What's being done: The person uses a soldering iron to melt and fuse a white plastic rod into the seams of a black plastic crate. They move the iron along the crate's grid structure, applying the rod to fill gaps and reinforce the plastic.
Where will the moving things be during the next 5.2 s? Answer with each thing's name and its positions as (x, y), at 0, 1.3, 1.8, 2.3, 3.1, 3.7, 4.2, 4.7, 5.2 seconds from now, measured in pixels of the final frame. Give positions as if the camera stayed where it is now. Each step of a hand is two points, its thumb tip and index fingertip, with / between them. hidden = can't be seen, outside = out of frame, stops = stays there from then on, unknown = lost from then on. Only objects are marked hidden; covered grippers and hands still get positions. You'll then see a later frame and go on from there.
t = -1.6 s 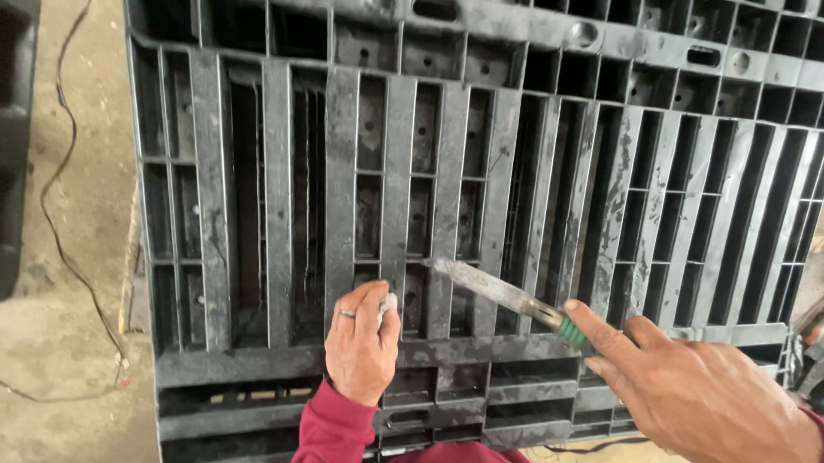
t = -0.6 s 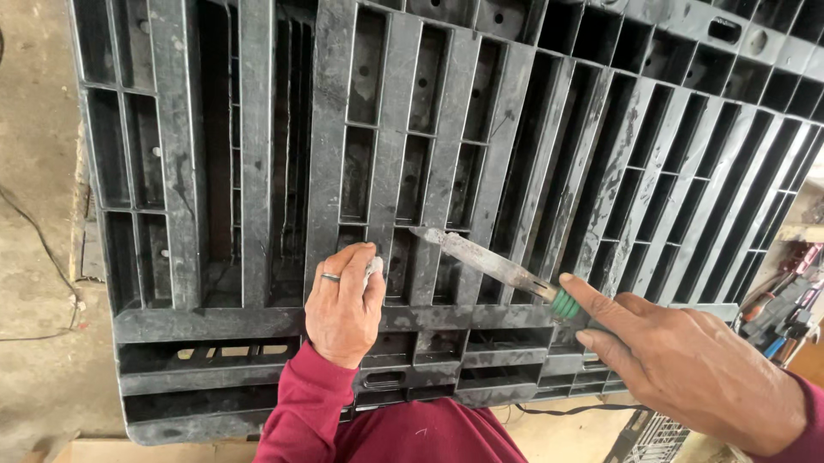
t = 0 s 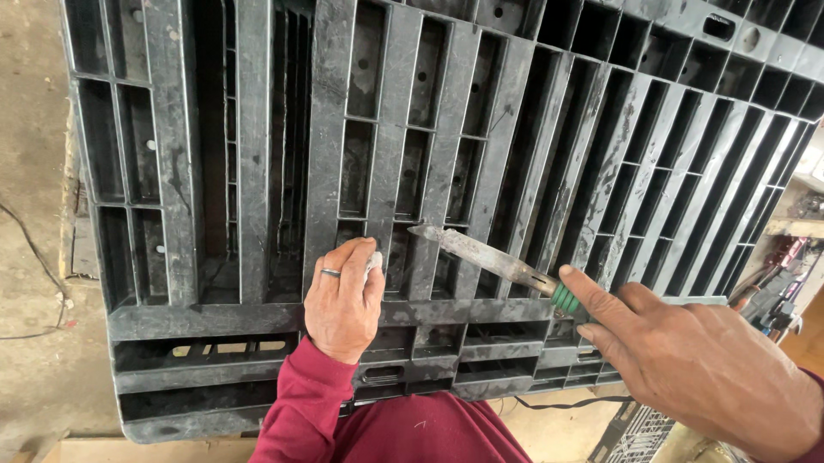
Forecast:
green-handled soldering iron: (543, 284) (533, 318) (528, 297) (512, 336) (524, 314) (535, 302) (524, 306) (532, 309) (524, 305)
small whitish wad: (375, 261) (380, 258) (379, 259) (389, 263) (403, 264) (392, 257) (414, 220) hidden hidden
left hand: (375, 265)/(369, 240) (386, 262)/(376, 236) (384, 259)/(376, 239) (394, 264)/(386, 243) (403, 267)/(402, 245) (394, 257)/(387, 237) (415, 226)/(418, 200) (427, 257)/(428, 232) (436, 274)/(441, 252)
right hand: (593, 339)/(574, 269) (565, 379)/(556, 316) (553, 350)/(548, 278) (568, 349)/(525, 358) (573, 326)/(529, 337) (580, 352)/(563, 294) (558, 362)/(539, 295) (559, 357)/(551, 297) (541, 350)/(539, 303)

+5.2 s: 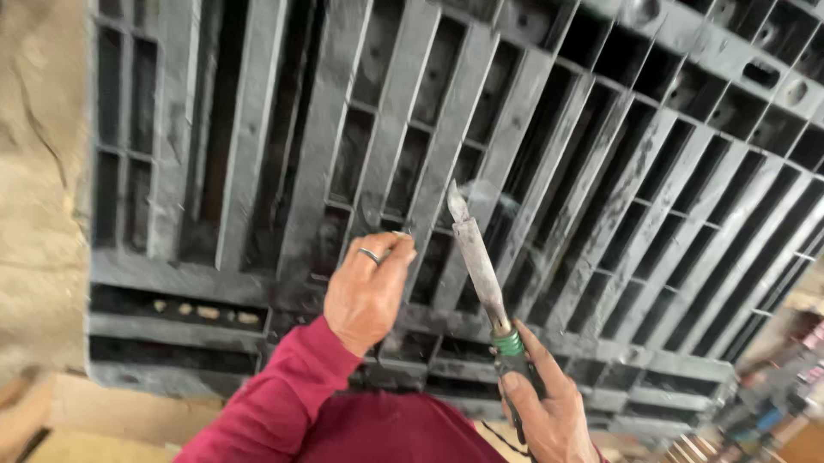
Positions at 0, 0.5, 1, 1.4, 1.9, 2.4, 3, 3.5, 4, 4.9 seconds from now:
green-handled soldering iron: (501, 323) (462, 310) (373, 340) (390, 381) (436, 385) (466, 378) (453, 357) (456, 338) (462, 344) (462, 355)
small whitish wad: hidden hidden (184, 344) (181, 320) (294, 295) (321, 319) (418, 307) (458, 231) (454, 238) (438, 271)
large black plastic grid pallet: (438, 167) (438, 167) (438, 167) (438, 167) (548, 292) (545, 267) (540, 189) (506, 164) (532, 130) (545, 65)
left hand: (403, 262)/(410, 239) (338, 272)/(337, 259) (210, 333)/(187, 322) (220, 308)/(190, 281) (337, 290)/(320, 298) (355, 311)/(333, 332) (437, 305)/(472, 278) (454, 276)/(441, 220) (452, 278)/(428, 226) (456, 288)/(414, 267)
right hand: (506, 373)/(519, 326) (451, 373)/(453, 335) (366, 403)/(370, 374) (364, 441)/(369, 405) (397, 420)/(410, 395) (426, 405)/(449, 383) (403, 381)/(422, 361) (415, 359)/(437, 340) (424, 367)/(454, 352) (430, 374)/(461, 363)

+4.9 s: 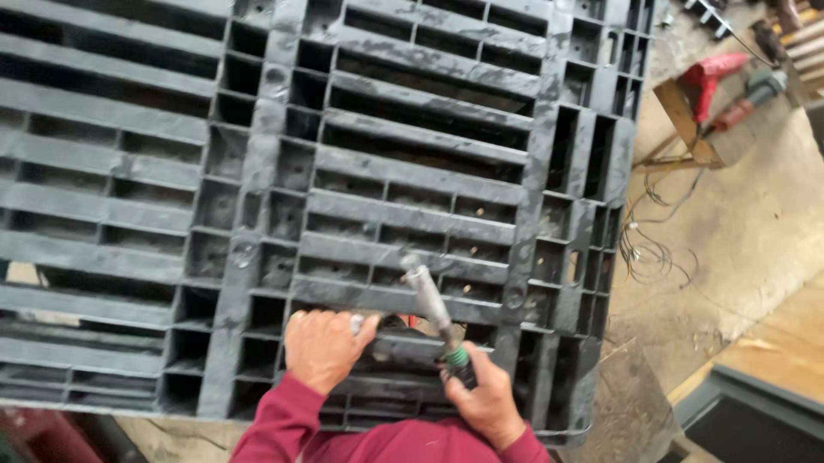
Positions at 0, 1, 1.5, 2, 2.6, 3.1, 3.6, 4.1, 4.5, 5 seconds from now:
green-handled soldering iron: (449, 340) (448, 358) (467, 357) (493, 348) (486, 333) (506, 307) (531, 268) (560, 286) (589, 317) (624, 378)
small whitish wad: (357, 323) (410, 381) (398, 356) (391, 346) (395, 340) (419, 339) (448, 318) (445, 364) (415, 313) (410, 293)
large black plastic grid pallet: (309, 186) (347, 272) (367, 275) (365, 240) (358, 221) (340, 178) (363, 202) (378, 279) (388, 260) (388, 260)
left hand: (374, 318)/(346, 336) (416, 391)/(397, 368) (419, 371)/(381, 354) (415, 366)/(377, 349) (421, 358)/(381, 346) (448, 352)/(412, 345) (483, 324)/(443, 332) (450, 338)/(441, 329) (424, 302)/(412, 283) (422, 280)/(407, 261)
right hand: (447, 372)/(455, 344) (444, 394)/(461, 368) (459, 394)/(475, 373) (490, 387)/(502, 359) (493, 372)/(502, 345) (518, 344)/(526, 313) (547, 304)/(551, 274) (578, 323)/(572, 291) (615, 365)/(597, 335) (672, 443)/(645, 365)

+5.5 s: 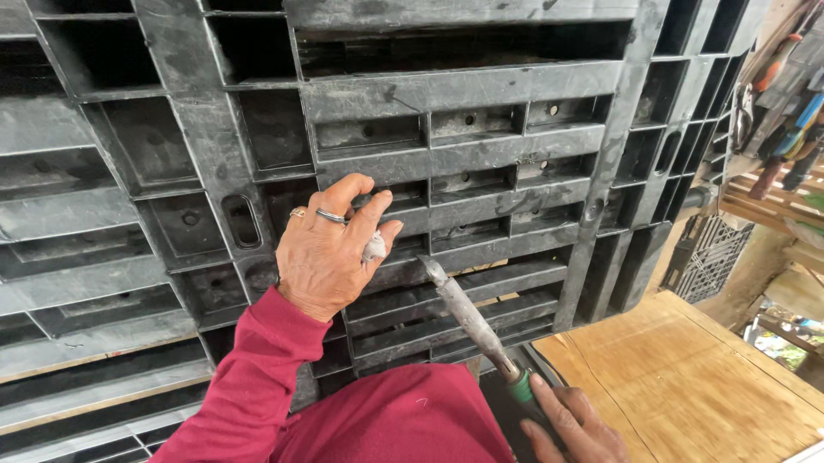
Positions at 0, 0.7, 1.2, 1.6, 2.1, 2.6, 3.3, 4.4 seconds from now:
green-handled soldering iron: (509, 368) (506, 370) (512, 378) (508, 371) (493, 368) (488, 366) (484, 358) (487, 357)
small whitish wad: (375, 246) (377, 244) (378, 241) (378, 242) (379, 241) (376, 247) (341, 254) (343, 235)
left hand: (396, 228)/(383, 195) (400, 227)/(386, 196) (399, 223)/(389, 193) (402, 225)/(386, 194) (401, 225)/(388, 194) (396, 232)/(388, 203) (372, 254)/(336, 209) (368, 262)/(330, 207)
right hand: (527, 428)/(537, 381) (527, 431)/(535, 377) (539, 444)/(545, 384) (530, 436)/(536, 376) (509, 431)/(517, 380) (503, 434)/(512, 378) (502, 421)/(508, 372) (501, 418)/(510, 366)

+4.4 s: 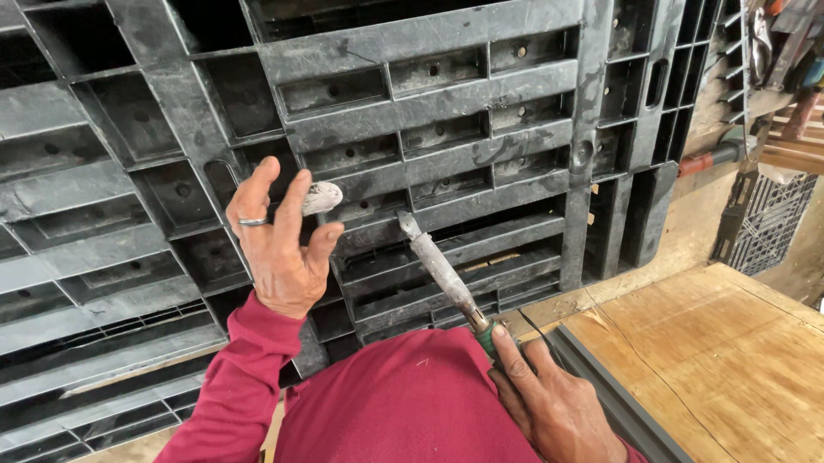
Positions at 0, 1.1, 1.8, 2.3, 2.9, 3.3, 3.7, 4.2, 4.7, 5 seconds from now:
green-handled soldering iron: (478, 319) (398, 283) (326, 349) (351, 313) (416, 245) (429, 230) (431, 231) (409, 236) (423, 233) (436, 228)
small whitish wad: (318, 198) (347, 223) stops
left hand: (343, 223)/(305, 173) (436, 333)/(421, 280) (319, 417)/(283, 362) (326, 382)/(291, 324) (359, 330)/(341, 331) (373, 300)/(356, 297) (383, 302)/(362, 298) (391, 307)/(364, 303) (400, 307)/(368, 298) (418, 312)/(383, 301)
right hand: (496, 379)/(499, 325) (398, 353)/(430, 312) (505, 81)/(500, 58) (492, 69)/(488, 43) (487, 65)/(482, 38) (486, 66)/(480, 42) (483, 68)/(476, 42) (449, 145)/(431, 106) (444, 139)/(424, 108) (439, 138)/(421, 98)

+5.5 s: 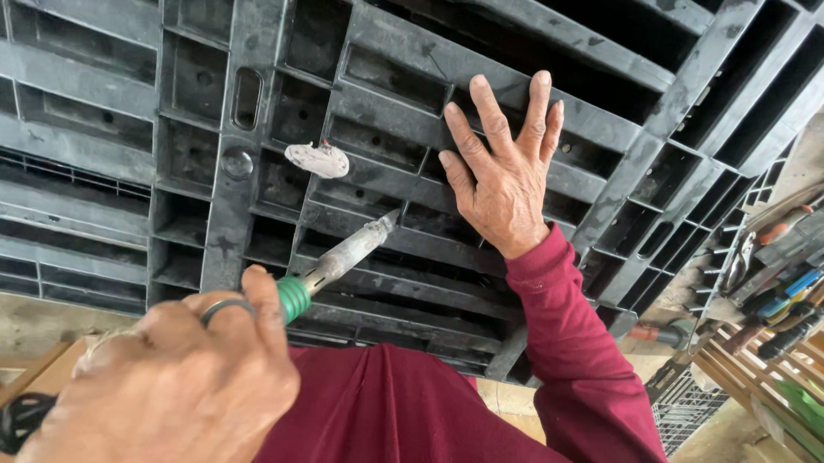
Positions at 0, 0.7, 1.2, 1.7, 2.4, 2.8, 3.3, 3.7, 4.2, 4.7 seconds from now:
green-handled soldering iron: (314, 279) (317, 317) (315, 335) (305, 333) (306, 335) (301, 317) (315, 295) (309, 307) (309, 328) (302, 329)
left hand: (236, 327)/(174, 366) (269, 385)/(269, 327) (283, 392)/(278, 341) (277, 391)/(269, 344) (277, 393)/(270, 347) (259, 387)/(250, 326) (249, 381)/(259, 308) (247, 379)/(256, 316) (263, 387)/(268, 336) (252, 392)/(262, 339)
right hand: (445, 152)/(448, 111) (450, 147)/(455, 108) (449, 146)/(454, 105) (447, 143)/(453, 104) (448, 141)/(453, 102) (446, 140)/(451, 101) (445, 138)/(451, 100) (443, 135)/(448, 99) (447, 135)/(450, 98) (449, 130)/(453, 94)

